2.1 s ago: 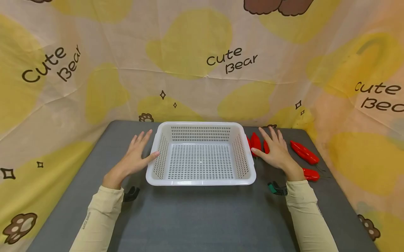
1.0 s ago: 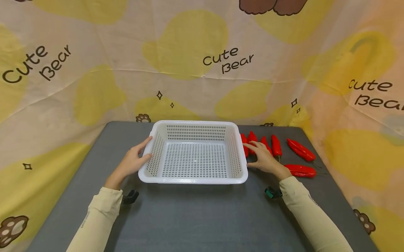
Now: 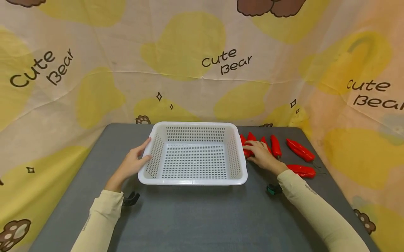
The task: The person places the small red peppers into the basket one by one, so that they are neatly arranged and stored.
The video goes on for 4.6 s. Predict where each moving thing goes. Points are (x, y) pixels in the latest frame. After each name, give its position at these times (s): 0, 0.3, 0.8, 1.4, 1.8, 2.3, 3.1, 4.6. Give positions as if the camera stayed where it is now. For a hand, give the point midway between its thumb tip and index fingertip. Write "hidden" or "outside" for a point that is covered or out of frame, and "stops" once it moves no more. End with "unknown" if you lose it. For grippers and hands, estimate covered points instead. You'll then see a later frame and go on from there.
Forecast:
small red pepper: (244, 146) (246, 145) (258, 135) (257, 123) (253, 123) (239, 127) (229, 129) (194, 124)
right hand: (242, 153) (246, 151) (258, 134) (261, 120) (253, 114) (237, 113) (224, 117) (191, 115)

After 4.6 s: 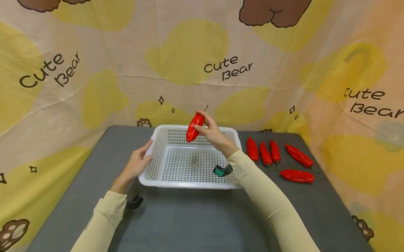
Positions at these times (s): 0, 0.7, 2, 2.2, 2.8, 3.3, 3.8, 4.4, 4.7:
small red pepper: (195, 127) (176, 132) (167, 151) (165, 155) (165, 167) stops
right hand: (192, 118) (174, 123) (165, 144) (163, 148) (161, 160) (161, 163) (160, 161) (161, 161) (163, 157)

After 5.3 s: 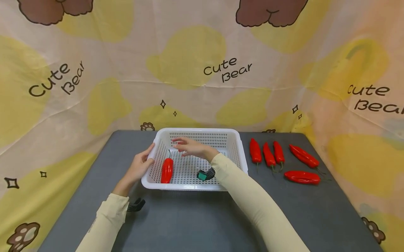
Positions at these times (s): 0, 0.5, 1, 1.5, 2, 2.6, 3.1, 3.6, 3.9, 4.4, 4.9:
right hand: (171, 145) (185, 136) (207, 128) (226, 124) (243, 126) (253, 132) (256, 138) (255, 142) (253, 144) (247, 149) (245, 154)

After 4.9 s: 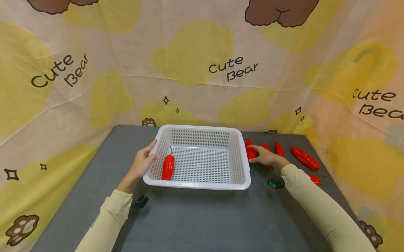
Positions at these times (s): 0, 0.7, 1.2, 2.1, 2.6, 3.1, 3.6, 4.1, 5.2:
small red pepper: (251, 150) (254, 146) (256, 136) (239, 126) (224, 125) (213, 128) (209, 131) (212, 128) (216, 119)
right hand: (246, 154) (251, 148) (254, 138) (238, 128) (223, 127) (212, 129) (211, 133) (214, 132) (227, 117)

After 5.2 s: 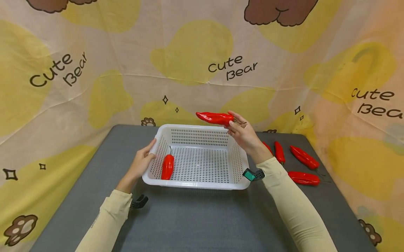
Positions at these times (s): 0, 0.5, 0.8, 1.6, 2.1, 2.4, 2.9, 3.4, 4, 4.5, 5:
small red pepper: (215, 118) (221, 120) (227, 121) (230, 124) (219, 119) (207, 123) (196, 126) (195, 131) (187, 142) (182, 152) (181, 161)
right hand: (226, 117) (231, 112) (242, 114) (235, 113) (221, 110) (207, 113) (196, 116) (195, 122) (187, 133) (181, 143) (179, 152)

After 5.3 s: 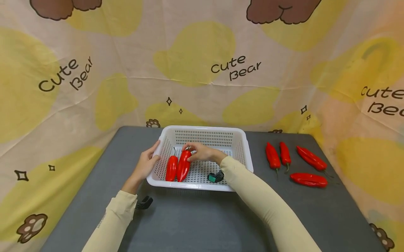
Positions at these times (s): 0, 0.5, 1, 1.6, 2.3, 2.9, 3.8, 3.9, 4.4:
right hand: (182, 157) (182, 160) (182, 160) (180, 162) (181, 153) (184, 152) (204, 127) (210, 125) (234, 121)

